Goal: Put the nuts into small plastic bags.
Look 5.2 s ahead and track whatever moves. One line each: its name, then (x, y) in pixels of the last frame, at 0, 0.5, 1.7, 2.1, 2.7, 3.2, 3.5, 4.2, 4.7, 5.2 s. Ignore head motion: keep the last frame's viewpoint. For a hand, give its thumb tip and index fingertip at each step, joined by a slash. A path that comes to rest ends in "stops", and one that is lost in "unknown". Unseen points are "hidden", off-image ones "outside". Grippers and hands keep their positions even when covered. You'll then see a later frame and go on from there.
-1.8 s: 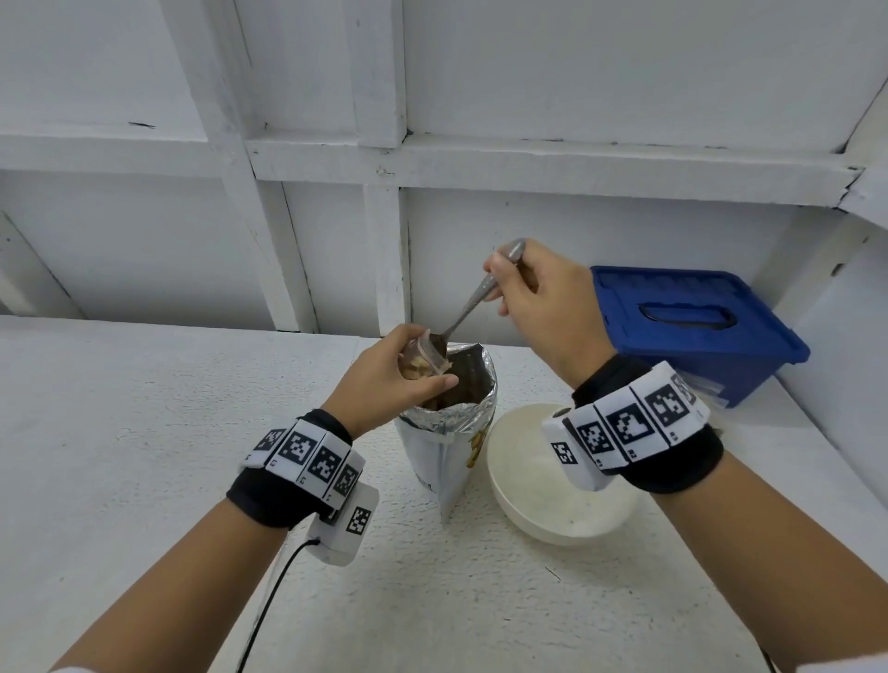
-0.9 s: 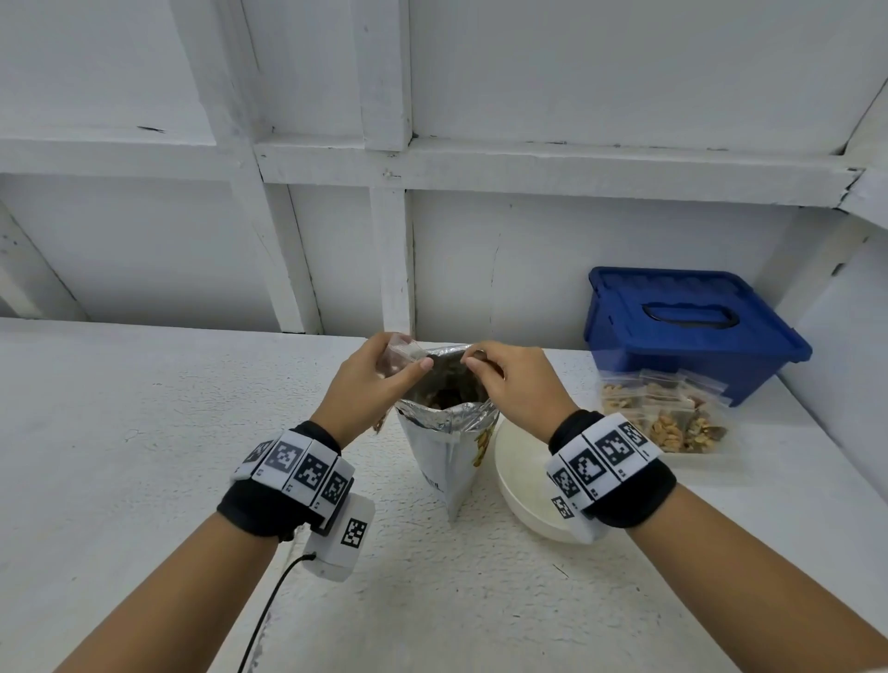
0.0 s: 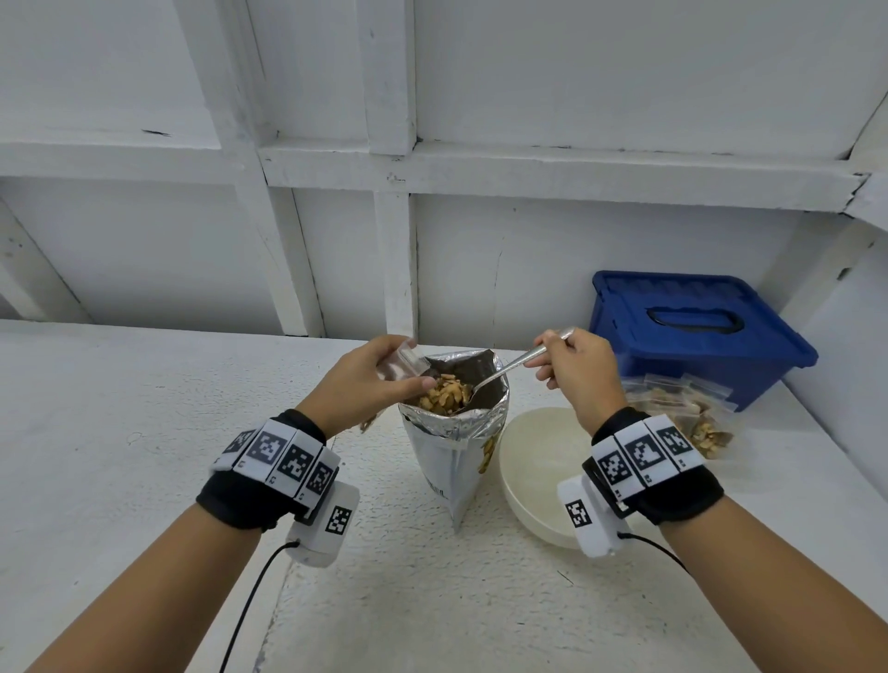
metal spoon: (499, 373) (528, 343) (488, 280) (488, 325) (488, 378) (519, 361) (523, 332) (518, 295) hidden hidden
small clear zip bag: (398, 369) (418, 372) (394, 374) (392, 384) (394, 383) (406, 370) (423, 365) (392, 378) (399, 371) (440, 356)
left hand: (432, 376)/(420, 339) (443, 392)/(432, 347) (423, 357)/(409, 339) (427, 372)/(412, 350) (427, 378)/(414, 348) (431, 384)/(417, 337) (448, 384)/(436, 339) (422, 360)/(411, 338) (427, 341)/(418, 331) (455, 335)/(434, 310)
right hand: (552, 331)/(535, 341) (586, 303)/(567, 314) (539, 226)/(524, 235) (478, 354)/(467, 353) (519, 336)/(505, 353) (577, 322)/(560, 333) (586, 288)/(569, 298) (578, 253)/(562, 256) (511, 359)/(517, 356) (448, 388)/(455, 365)

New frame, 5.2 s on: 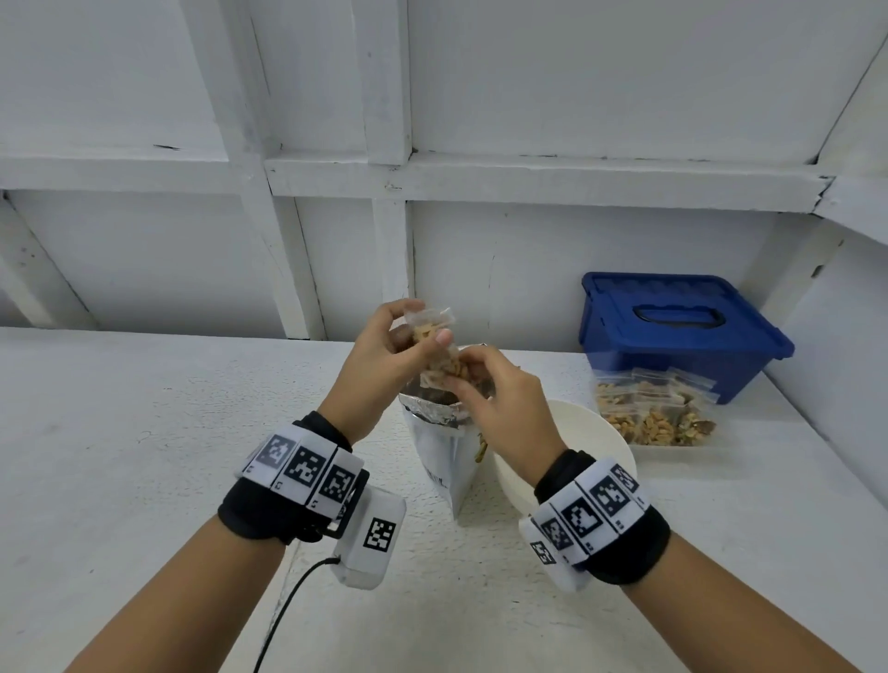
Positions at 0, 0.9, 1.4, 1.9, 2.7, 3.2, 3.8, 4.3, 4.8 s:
small clear zip bag: (436, 347) (633, 350) (678, 408) (658, 417) stops
small clear zip bag: hidden hidden hidden hidden hidden (552, 451) (499, 402) (450, 422) (440, 410)
left hand: (449, 324)/(429, 303) (372, 372)/(376, 363) (383, 400)/(384, 393) (377, 452)/(361, 418) (379, 461)/(362, 429) (378, 460)/(365, 430) (440, 407)/(430, 361) (471, 456)/(471, 387) (480, 440)/(470, 379)
right hand: (443, 376)/(449, 356) (669, 327)/(657, 324) (722, 392)/(711, 392) (689, 416)/(687, 411) (538, 505)/(544, 455) (557, 448)/(560, 460) (497, 405)/(494, 420) (461, 420)/(450, 428) (449, 413)/(447, 410)

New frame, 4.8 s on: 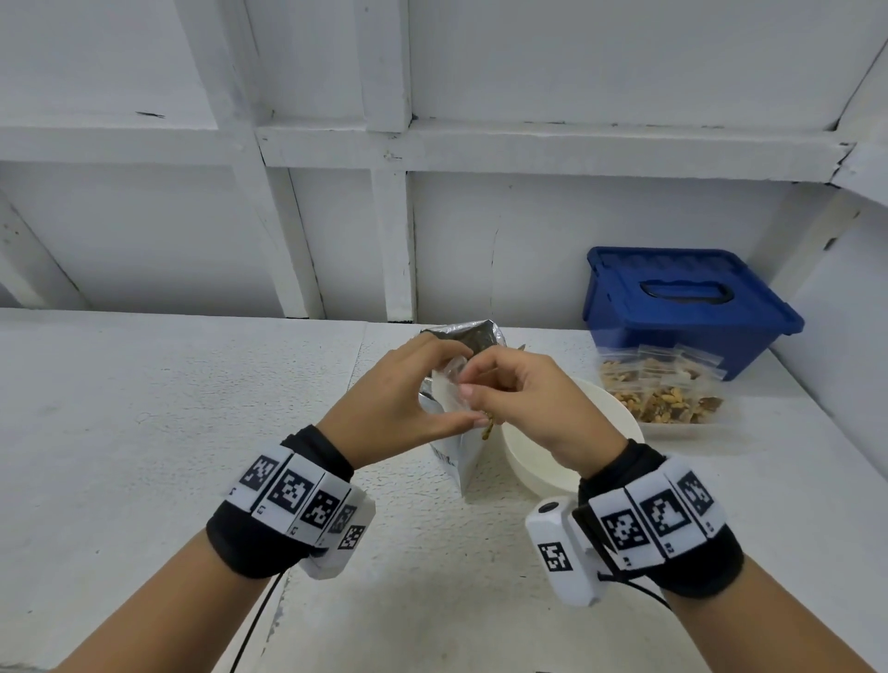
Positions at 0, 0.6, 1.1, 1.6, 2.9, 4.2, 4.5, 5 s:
metal spoon: (510, 357) (510, 357) (510, 357) (510, 357) (500, 351) (495, 295) (475, 269) (504, 320)
small clear zip bag: (448, 389) (455, 393) (455, 396) (411, 362) (397, 354) (441, 336) (439, 332) (410, 348)
left hand: (492, 419)/(478, 357) (469, 446)/(447, 359) (489, 434)/(465, 348) (450, 375)/(428, 351) (428, 362)/(414, 331) (473, 346)/(453, 312) (472, 344)/(444, 297) (439, 351)/(425, 325)
right hand: (457, 392)/(456, 389) (491, 379)/(458, 373) (471, 388)/(438, 373) (517, 331)/(528, 307) (546, 308)/(534, 317) (533, 244)/(516, 255) (496, 207)/(485, 223) (528, 267)/(515, 270)

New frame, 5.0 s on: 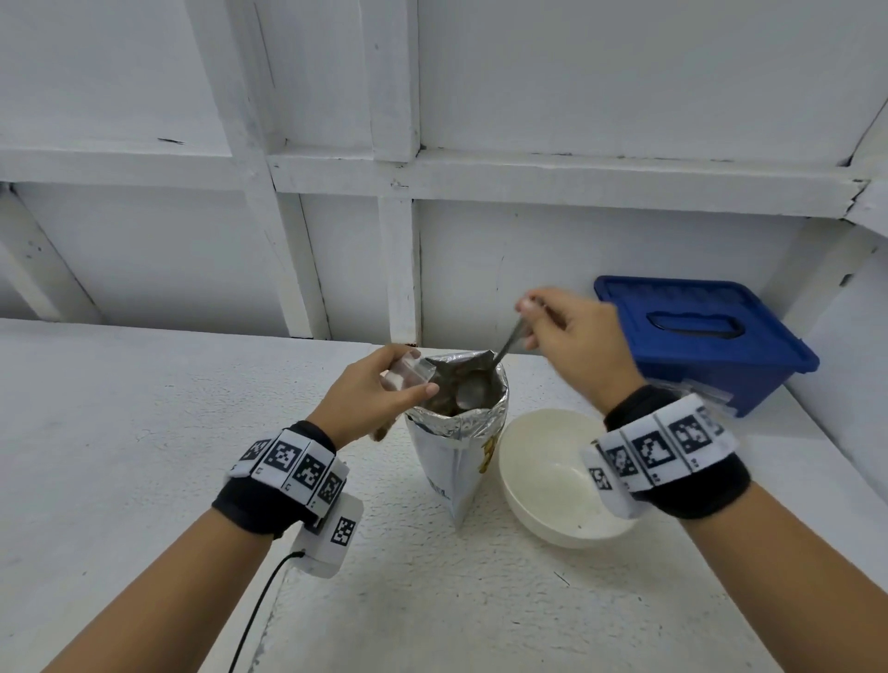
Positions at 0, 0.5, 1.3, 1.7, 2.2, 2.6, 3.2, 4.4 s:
metal spoon: (501, 354) (506, 361) (513, 371) (518, 336) (481, 294) (496, 362) hidden (522, 330)
small clear zip bag: (407, 377) (406, 381) (401, 373) (425, 369) (410, 370) (404, 381) (403, 387) (429, 369)
left hand: (436, 382)/(423, 355) (437, 381)/(425, 356) (429, 385)/(416, 343) (455, 390)/(439, 347) (440, 371)/(423, 346) (433, 384)/(423, 356) (435, 388)/(424, 361) (458, 391)/(441, 343)
right hand: (526, 301)/(514, 303) (484, 358)/(477, 369) (579, 327)/(562, 337) (585, 287)/(565, 296) (526, 227)/(511, 237) (506, 327)/(498, 328) (488, 355)/(480, 367) (589, 277)/(567, 290)

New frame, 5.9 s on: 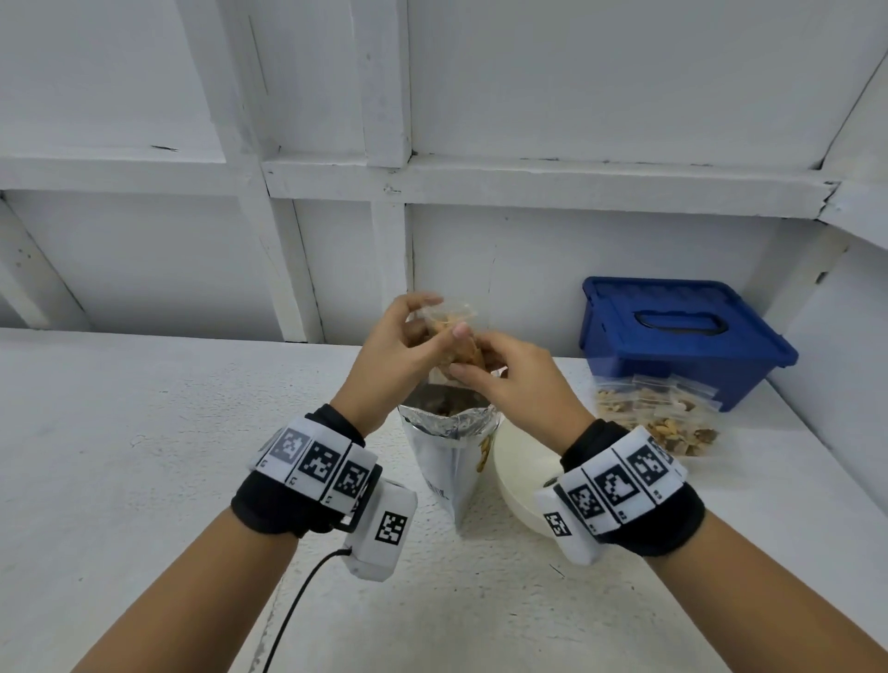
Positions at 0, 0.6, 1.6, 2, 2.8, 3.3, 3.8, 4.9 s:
small clear zip bag: (450, 339) (503, 362) (644, 419) (643, 419) (652, 427) stops
small clear zip bag: hidden hidden hidden hidden hidden (559, 462) (577, 413) (442, 384)
left hand: (460, 322)/(447, 299) (430, 332)/(439, 333) (371, 457)/(358, 426) (374, 455)/(359, 426) (374, 456)/(358, 426) (367, 438)/(362, 425) (371, 388)/(371, 379) (472, 417)/(450, 348)
right hand: (447, 363)/(452, 343) (536, 330)/(526, 335) (637, 427)/(648, 415) (642, 424)/(670, 401) (549, 492)/(548, 490) (559, 439)/(558, 439) (585, 385)/(582, 392) (487, 365)/(474, 361)

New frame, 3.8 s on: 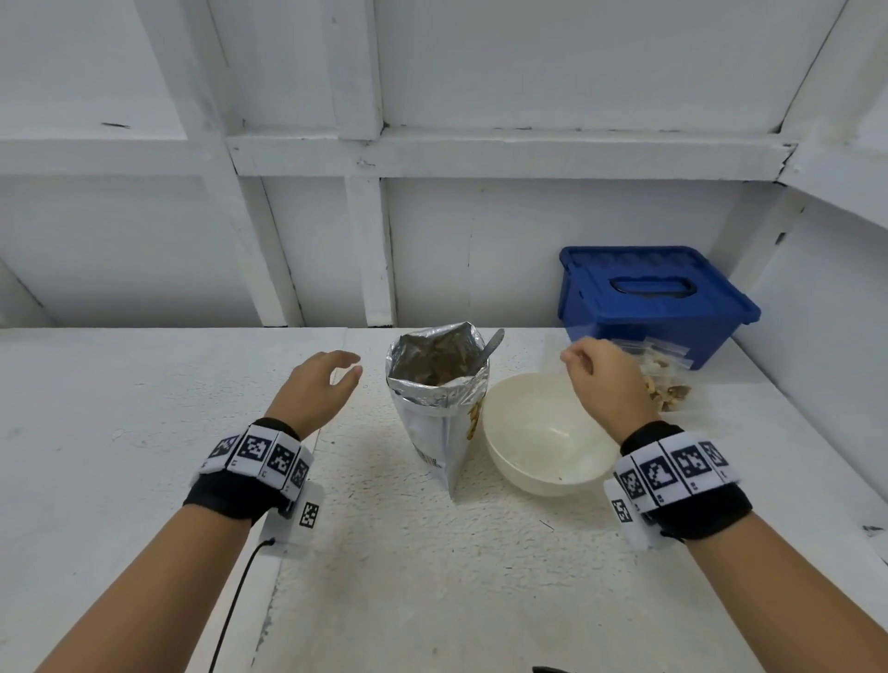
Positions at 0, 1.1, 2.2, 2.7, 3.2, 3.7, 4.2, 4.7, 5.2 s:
metal spoon: (488, 348) hidden (490, 344) (480, 349) (471, 354) (484, 340) (501, 309) (480, 306) (484, 254)
small clear zip bag: (561, 376) (432, 352) (390, 361) (392, 360) (391, 359) (390, 351) (414, 341) (423, 343) (391, 332)
left hand: (358, 364)/(357, 356) (463, 381)/(436, 318) (420, 374)/(401, 341) (420, 375)/(403, 342) (426, 372)/(404, 341) (419, 365)/(399, 327) (443, 361)/(425, 317) (447, 360)/(430, 319) (422, 335)/(399, 308)
right hand: (567, 348)/(564, 356) (475, 329)/(462, 326) (478, 342)/(483, 337) (460, 333)/(464, 339) (491, 307)/(481, 328) (538, 293)/(523, 310) (558, 262)/(541, 277) (531, 252)/(515, 269) (527, 185)/(514, 206)

